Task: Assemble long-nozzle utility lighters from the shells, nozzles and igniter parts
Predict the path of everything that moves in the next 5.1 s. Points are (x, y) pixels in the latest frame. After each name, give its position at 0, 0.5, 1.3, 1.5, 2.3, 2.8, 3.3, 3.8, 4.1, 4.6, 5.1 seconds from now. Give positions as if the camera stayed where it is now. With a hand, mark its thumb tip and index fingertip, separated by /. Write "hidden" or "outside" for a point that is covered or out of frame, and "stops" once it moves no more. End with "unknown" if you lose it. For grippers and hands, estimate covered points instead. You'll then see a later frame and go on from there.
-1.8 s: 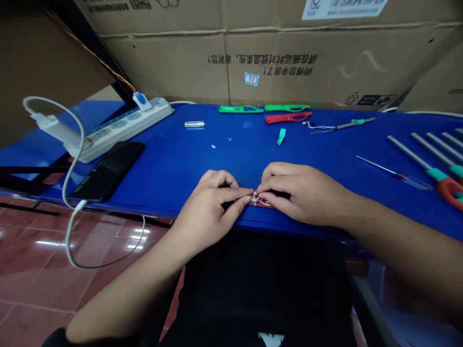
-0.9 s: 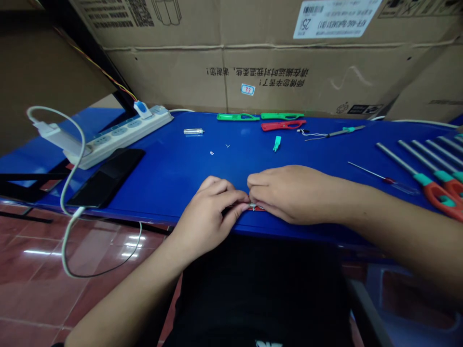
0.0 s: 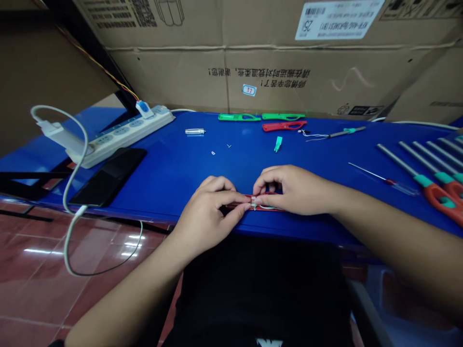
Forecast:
red long-nozzle lighter body: (265, 204) (267, 205) (272, 201) (275, 202) (282, 204) (281, 202) (276, 202) (275, 201) (275, 201) (281, 200) (277, 202)
red lighter shell half: (284, 126) (284, 126) (284, 126) (284, 126) (284, 126) (284, 126) (284, 126) (284, 126) (284, 126) (283, 124) (257, 135)
left hand: (248, 205)/(253, 202) (248, 205)/(253, 203) (242, 211)/(252, 205) (248, 206)/(256, 192) (274, 202)/(280, 200) (270, 203)/(278, 203) (267, 208)/(274, 204) (266, 213)/(274, 209) (266, 212)/(273, 207) (263, 208)/(272, 204) (242, 158)/(241, 116)
right hand: (254, 202)/(255, 200) (262, 193)/(257, 195) (341, 208)/(331, 201) (327, 211)/(314, 199) (302, 206)/(292, 208) (302, 205)/(295, 205) (289, 211)/(282, 209) (288, 214)/(282, 213) (287, 214)/(280, 210) (301, 131)/(295, 126) (285, 132)/(283, 135)

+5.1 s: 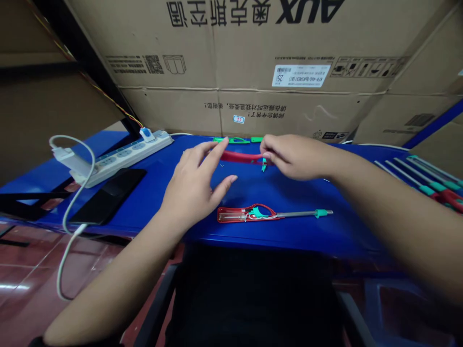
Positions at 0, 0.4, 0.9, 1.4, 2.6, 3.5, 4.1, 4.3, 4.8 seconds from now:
red long-nozzle lighter body: (260, 214) (260, 214) (262, 217) (261, 215) (258, 211) (260, 213) (261, 211) (262, 213) (269, 219)
red lighter shell half: (245, 158) (248, 202) (250, 209) (248, 214) (250, 207) (251, 211) (253, 209) (253, 210) (257, 215)
left hand: (231, 178)/(229, 145) (233, 206)/(243, 191) (244, 221)/(245, 201) (242, 226)/(242, 207) (237, 216)/(242, 204) (250, 225)/(250, 207) (258, 226)/(258, 207) (259, 226)/(254, 206) (243, 225)/(250, 208)
right hand: (266, 156)/(266, 158) (266, 193)/(259, 189) (271, 218)/(259, 200) (274, 219)/(266, 215) (269, 213)/(262, 203) (268, 214)/(262, 203) (264, 214)/(256, 203) (267, 214)/(259, 203) (262, 224)/(254, 209)

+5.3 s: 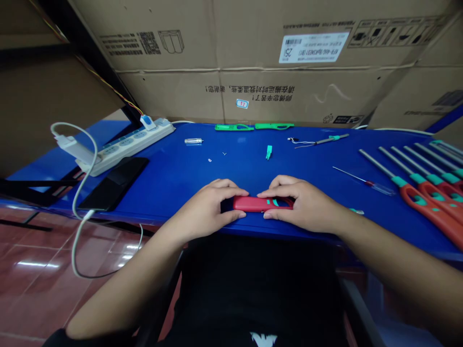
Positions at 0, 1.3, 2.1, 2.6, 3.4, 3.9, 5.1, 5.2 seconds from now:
red long-nozzle lighter body: (273, 204) (276, 207) (271, 207) (274, 200) (277, 170) (261, 170) (260, 177) (258, 176)
red lighter shell half: (260, 202) (262, 206) (261, 204) (262, 198) (261, 180) (258, 192) (258, 197) (257, 197)
left hand: (244, 214)/(251, 197) (243, 219)/(253, 200) (256, 215)/(257, 200) (248, 211)/(249, 197) (249, 192)/(249, 208) (256, 206)/(264, 215) (273, 229)/(279, 216) (273, 228)/(279, 218)
right hand: (264, 216)/(256, 198) (274, 214)/(262, 201) (277, 213)/(268, 202) (285, 206)/(279, 191) (291, 206)/(293, 232) (256, 201)/(274, 228) (257, 244)/(265, 235) (256, 242)/(263, 234)

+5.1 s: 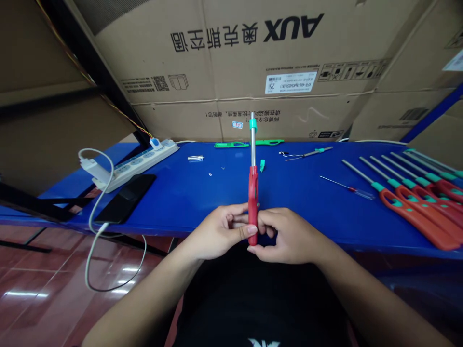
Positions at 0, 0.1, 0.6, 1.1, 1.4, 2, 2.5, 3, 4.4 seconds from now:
red long-nozzle lighter body: (253, 187) (251, 187) (253, 186) (267, 190) (273, 190) (262, 198) (264, 214) (260, 211) (275, 193)
red lighter shell half: (252, 204) (251, 204) (253, 204) (261, 218) (263, 220) (254, 238) (253, 239) (250, 240) (262, 205)
left hand: (264, 230)/(271, 220) (264, 230)/(270, 221) (266, 229)/(271, 220) (271, 242)/(275, 219) (269, 244)/(274, 224) (256, 210)/(262, 227) (257, 212)/(260, 235) (251, 206)/(259, 233) (245, 222)/(267, 238)
right hand: (254, 247)/(261, 239) (254, 246)/(259, 238) (257, 242)/(258, 238) (260, 197)/(286, 209) (267, 192)/(286, 209) (255, 202)/(271, 216) (288, 137)/(283, 145) (273, 180)/(257, 184) (285, 186)/(302, 207)

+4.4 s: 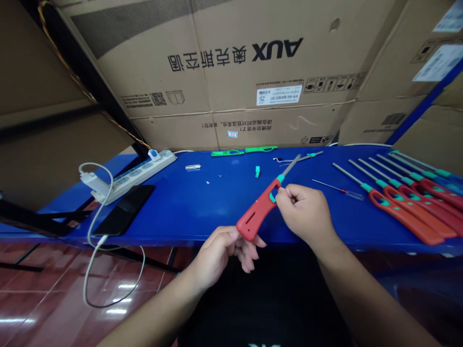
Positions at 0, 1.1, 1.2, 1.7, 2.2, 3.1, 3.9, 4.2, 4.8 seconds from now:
red long-nozzle lighter body: (269, 198) (270, 218) (268, 218) (263, 224) (257, 215) (261, 194) (261, 194) (261, 194) (244, 192)
red lighter shell half: (258, 210) (252, 230) (251, 229) (254, 227) (249, 217) (253, 196) (253, 196) (253, 196) (245, 192)
tiny metal screw: (220, 175) (220, 175) (220, 175) (220, 175) (220, 175) (220, 178) (244, 169) (244, 168) (245, 192)
left hand: (242, 227)/(264, 241) (231, 225)/(241, 253) (228, 227)/(242, 251) (251, 242)/(248, 222) (248, 231)/(245, 214) (223, 177)/(221, 177) (243, 168)/(244, 172) (241, 170)/(243, 171) (241, 199)/(240, 189)
right hand: (279, 191)/(295, 210) (254, 241)/(245, 219) (256, 237)/(246, 216) (259, 237)/(249, 213) (254, 225)/(247, 211) (269, 161)/(267, 160) (246, 171)/(242, 172) (248, 171)/(243, 172) (248, 191)/(250, 194)

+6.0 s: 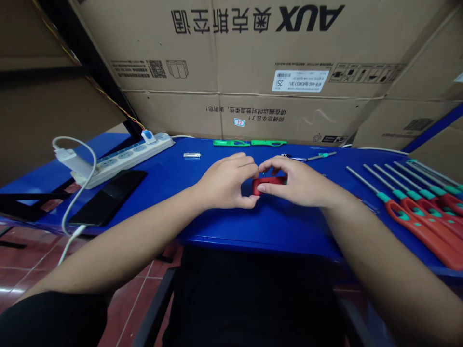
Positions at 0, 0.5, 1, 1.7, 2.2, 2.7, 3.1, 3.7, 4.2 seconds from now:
red long-nozzle lighter body: (273, 183) (271, 197) (274, 210) (260, 210) (257, 211) (258, 211) (253, 214) (256, 214) (258, 212)
red lighter shell half: (268, 183) (258, 198) (261, 210) (254, 211) (253, 211) (254, 211) (250, 213) (253, 212) (254, 211)
screwdriver with clear and red handle: (361, 201) (365, 196) (369, 191) (237, 192) (232, 197) (229, 198) hidden hidden hidden
left hand: (256, 194)/(254, 184) (240, 210)/(235, 200) (238, 223)/(236, 209) (240, 227)/(238, 211) stops
right hand: (259, 188)/(258, 176) (293, 179)/(286, 172) (360, 191)/(367, 196) (236, 181)/(240, 189) (232, 190)/(239, 195) (239, 182)/(231, 190) (235, 205)/(220, 197) (238, 211)/(218, 207) (235, 207)/(225, 201)

